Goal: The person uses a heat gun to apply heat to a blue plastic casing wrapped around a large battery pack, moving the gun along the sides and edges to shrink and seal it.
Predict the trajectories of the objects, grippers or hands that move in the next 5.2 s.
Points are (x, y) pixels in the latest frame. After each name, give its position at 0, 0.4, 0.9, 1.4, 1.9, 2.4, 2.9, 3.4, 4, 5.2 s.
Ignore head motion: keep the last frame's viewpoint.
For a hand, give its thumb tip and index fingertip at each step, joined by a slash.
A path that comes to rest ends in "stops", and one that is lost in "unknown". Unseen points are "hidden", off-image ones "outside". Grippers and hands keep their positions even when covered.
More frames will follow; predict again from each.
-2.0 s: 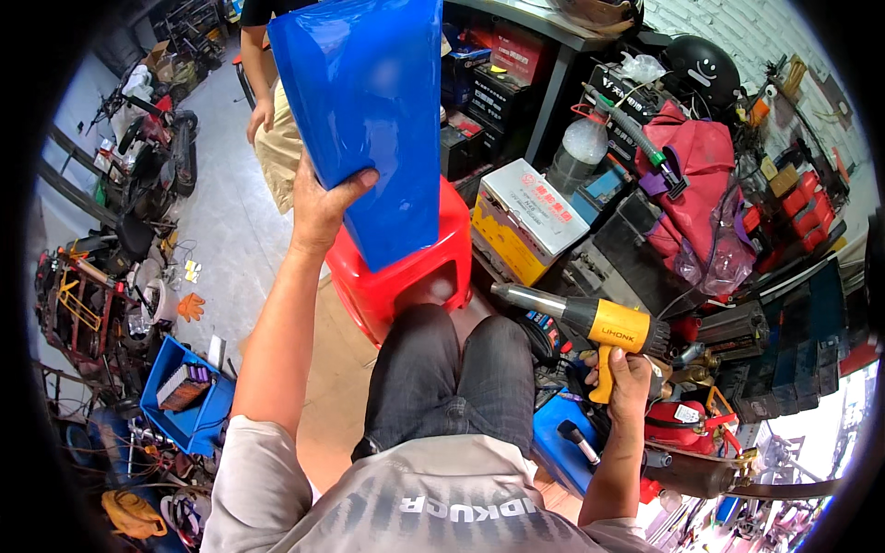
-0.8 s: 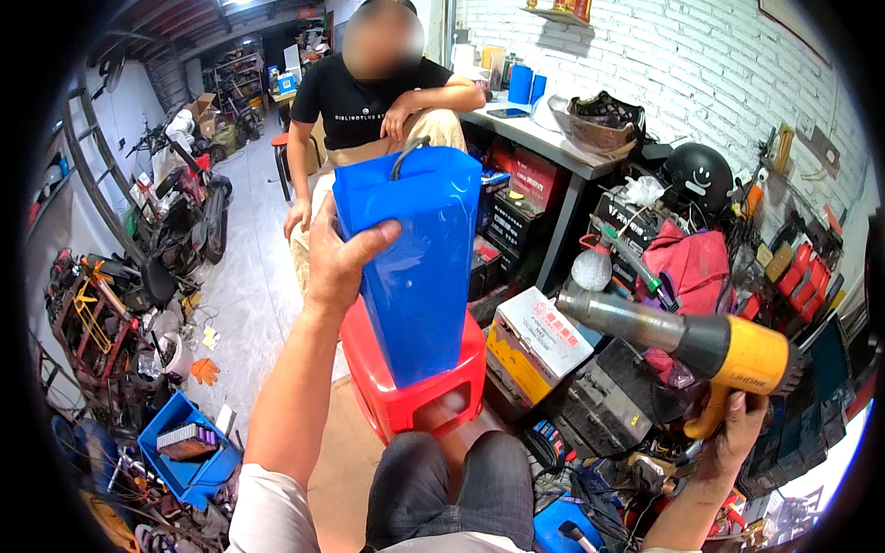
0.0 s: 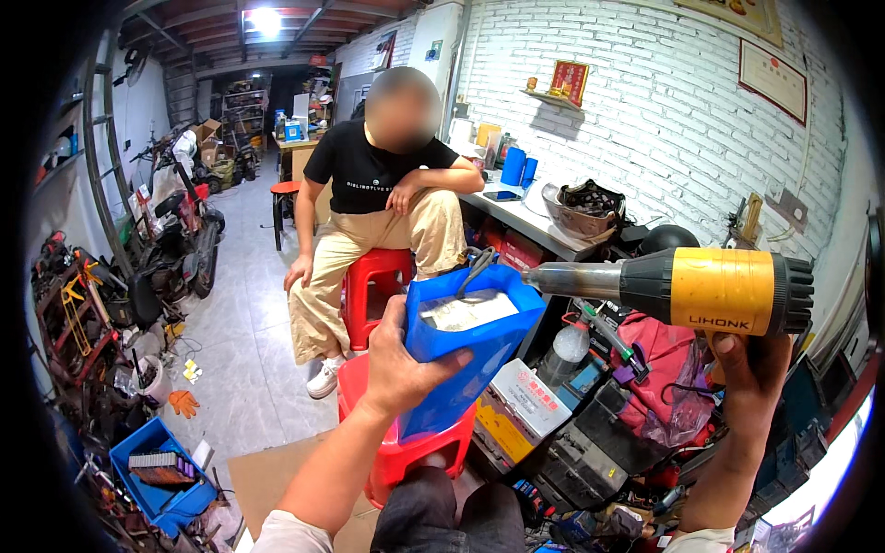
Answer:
yellow and black heat gun: (691, 288) (706, 291) (720, 304) (752, 312) (749, 336) (739, 336) (737, 340) (737, 348) (720, 329) (691, 314)
left hand: (468, 351)/(431, 301) (471, 358)/(433, 294) (469, 361)/(428, 265) (456, 357)/(478, 290) (454, 343)/(450, 273) (454, 351)/(445, 308) (456, 344)/(443, 306) (455, 344)/(449, 284) (459, 351)/(456, 301) (466, 365)/(427, 295)
right hand: (721, 338)/(743, 287) (738, 345)/(766, 295) (747, 356)/(775, 307) (774, 366)/(783, 326) (769, 388)/(793, 346) (757, 385)/(783, 344) (761, 386)/(781, 348) (761, 395)/(784, 364) (748, 374)/(768, 337) (718, 361)/(754, 313)

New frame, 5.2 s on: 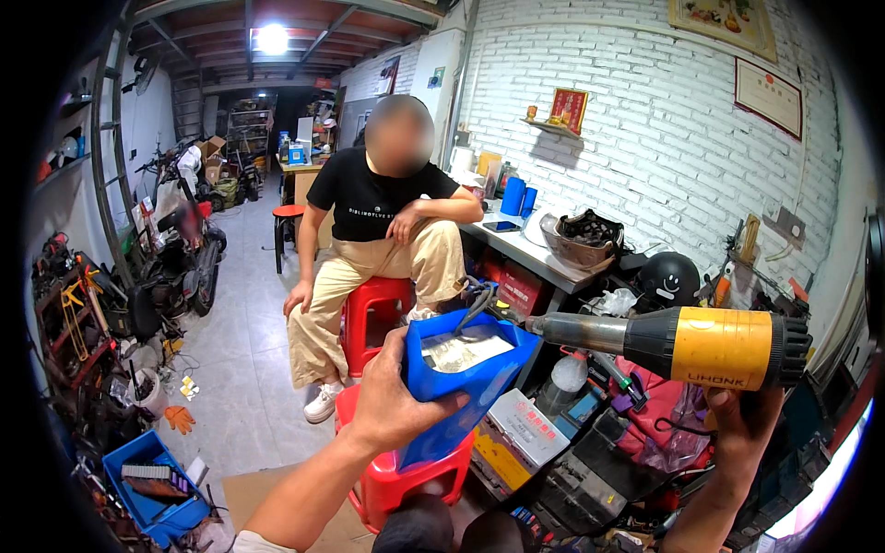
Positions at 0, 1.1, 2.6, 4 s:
blue shrink-wrapped battery pack: (463, 380) (452, 379) (463, 384) (450, 393)
yellow and black heat gun: (689, 346) (661, 332) (619, 245) (672, 281)
left hand: (465, 399)/(427, 330) (456, 379)/(424, 316) (465, 394)/(438, 327) (470, 381)/(434, 321)
right hand: (715, 391)/(751, 341) (693, 379)/(725, 323) (656, 245)/(644, 259) (708, 311)/(706, 302)

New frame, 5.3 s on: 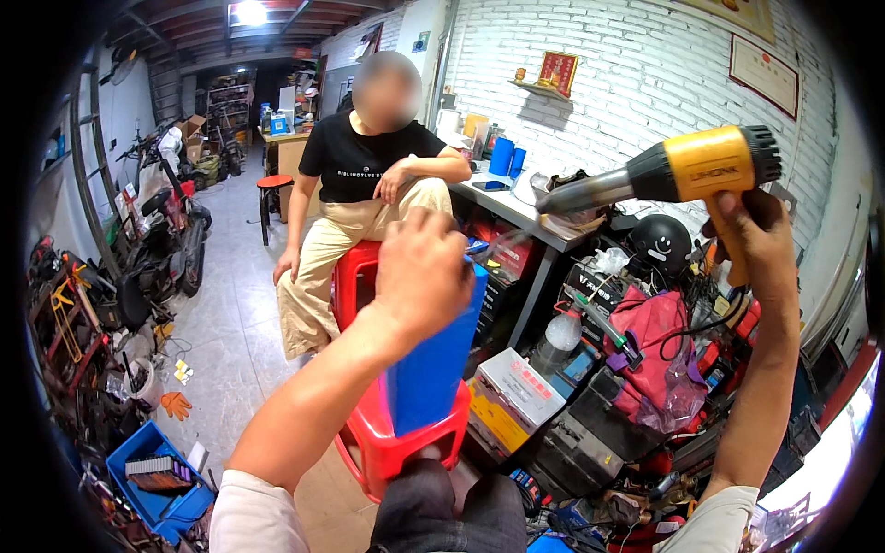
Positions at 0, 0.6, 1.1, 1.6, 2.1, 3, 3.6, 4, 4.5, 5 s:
blue shrink-wrapped battery pack: (431, 348) (416, 318) (419, 328) (423, 332) (421, 329) (424, 339) stops
yellow and black heat gun: (684, 166) (612, 171) (573, 152) (548, 143) (604, 157) (673, 143) (577, 209) (579, 209) (675, 225) (674, 283)
left hand: (467, 264)/(452, 257) (488, 339)/(485, 319) (501, 362)/(502, 332) (505, 366)/(507, 334) (499, 354)/(505, 326) (450, 258)/(442, 249) (413, 193)/(430, 209) (396, 243)/(415, 252) (437, 309)/(416, 253) (449, 278)/(420, 232)
right hand: (721, 191)/(713, 197) (644, 186)/(644, 195) (613, 163)/(614, 168) (592, 159)/(588, 156) (638, 167)/(638, 171) (708, 159)/(696, 178) (618, 251)/(617, 211) (622, 248)/(621, 213) (715, 259)/(707, 246) (695, 314)/(686, 303)

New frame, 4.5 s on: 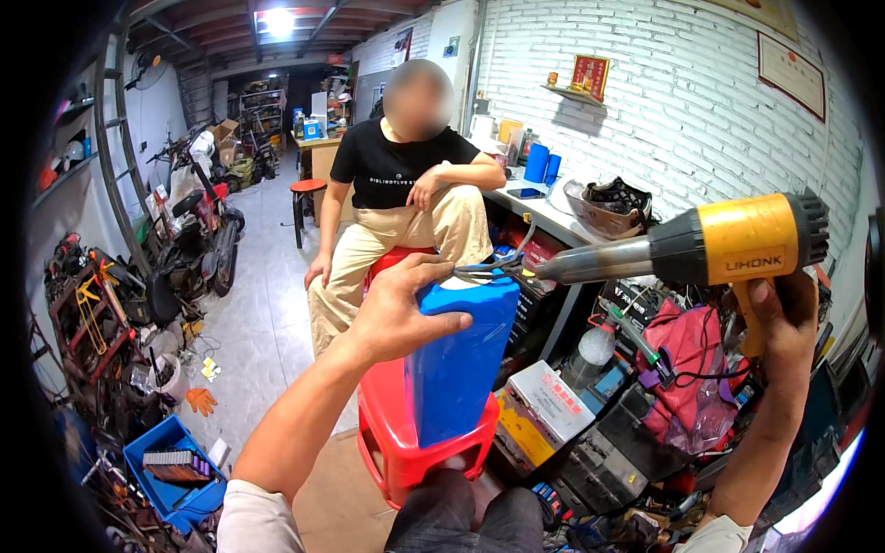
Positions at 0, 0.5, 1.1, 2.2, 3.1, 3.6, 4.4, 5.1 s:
yellow and black heat gun: (716, 243) (712, 304) (685, 313) (635, 383) (694, 397) (686, 388) (682, 374) (661, 404)
left hand: (469, 325)/(449, 266) (482, 293)/(454, 244) (488, 258)/(466, 247) (474, 198)/(471, 235) (496, 271)/(474, 268) (477, 224)/(472, 249) (435, 239)/(446, 255) (427, 258)/(433, 253)
right hand: (757, 282)/(748, 265) (732, 337)/(723, 325) (704, 341)/(689, 338) (650, 406)/(638, 408) (703, 438)/(710, 412) (692, 434)/(722, 398) (699, 423)/(718, 387) (676, 445)/(696, 415)

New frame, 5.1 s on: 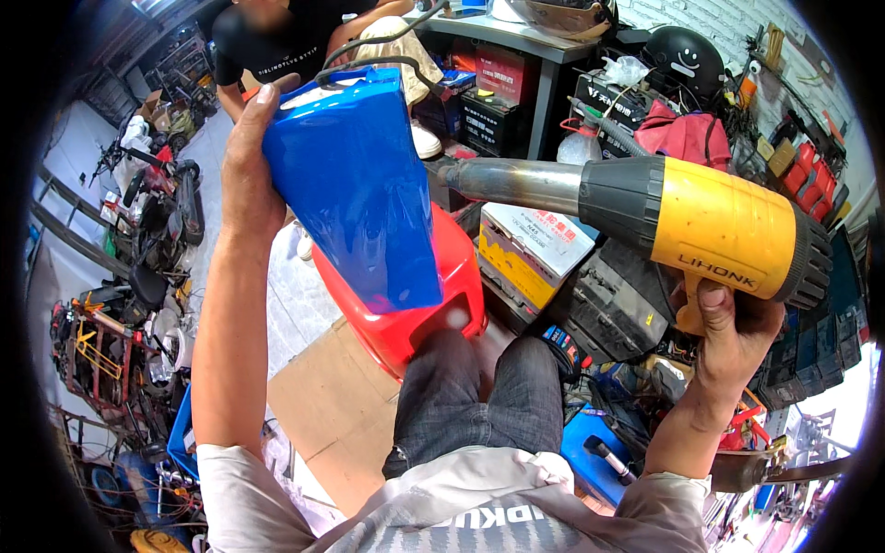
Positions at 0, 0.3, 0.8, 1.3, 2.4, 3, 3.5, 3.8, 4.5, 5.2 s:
yellow and black heat gun: (675, 216) (666, 230) (649, 250) (634, 269) (601, 296) (582, 310) (563, 320) (549, 324) (583, 306) (643, 261)
left hand: (263, 84)/(302, 81) (262, 84)/(296, 83) (262, 84)/(290, 73) (251, 89)/(288, 82) (242, 95)/(261, 80) (232, 101)/(246, 79) (229, 103)/(249, 79) (231, 104)/(246, 80) (246, 91)/(270, 78) (337, 134)/(313, 76)
right hand: (708, 288)/(729, 241) (694, 300)/(719, 252) (677, 309)/(700, 266) (662, 321)/(687, 280) (613, 340)/(641, 300) (597, 343)/(612, 318) (581, 352)/(591, 333) (565, 356)/(573, 339) (592, 344)/(610, 314) (650, 316)/(665, 281)

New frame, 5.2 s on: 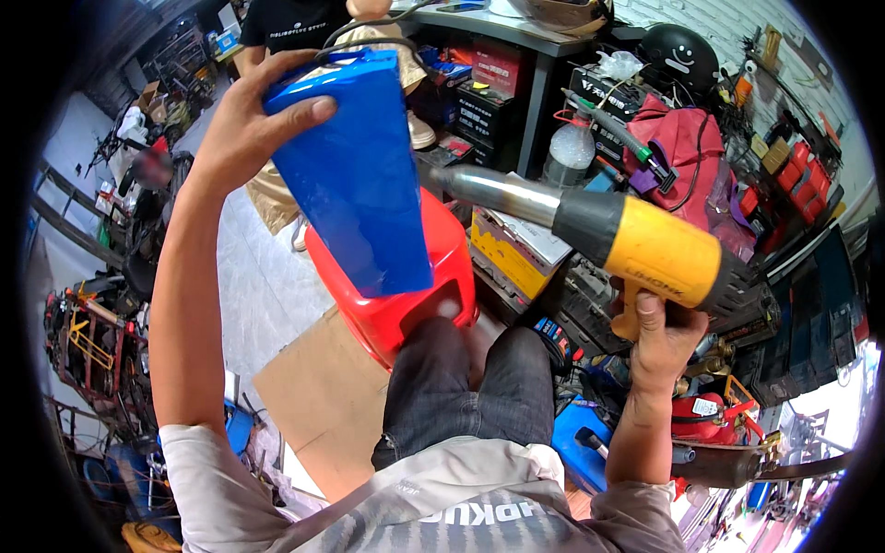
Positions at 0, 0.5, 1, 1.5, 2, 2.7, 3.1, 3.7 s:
blue shrink-wrapped battery pack: (354, 173) (357, 182) (351, 189) (338, 187) (326, 199) (352, 201) stops
yellow and black heat gun: (633, 241) (597, 247) (660, 224) (676, 207) (583, 248) (526, 323) (518, 314) (531, 304)
left hand: (332, 111)/(311, 59) (345, 99)/(320, 53) (337, 100)/(327, 57) (320, 98)/(280, 63) (326, 67)/(293, 83) (392, 50)/(335, 82) (400, 48)/(335, 87) (394, 40)/(326, 100)
right hand: (641, 294)/(655, 261) (615, 297)/(635, 266) (662, 290)/(673, 255) (679, 269)/(688, 239) (603, 290)/(622, 260) (541, 357)/(555, 331) (533, 344)/(542, 326) (544, 339)/(562, 314)

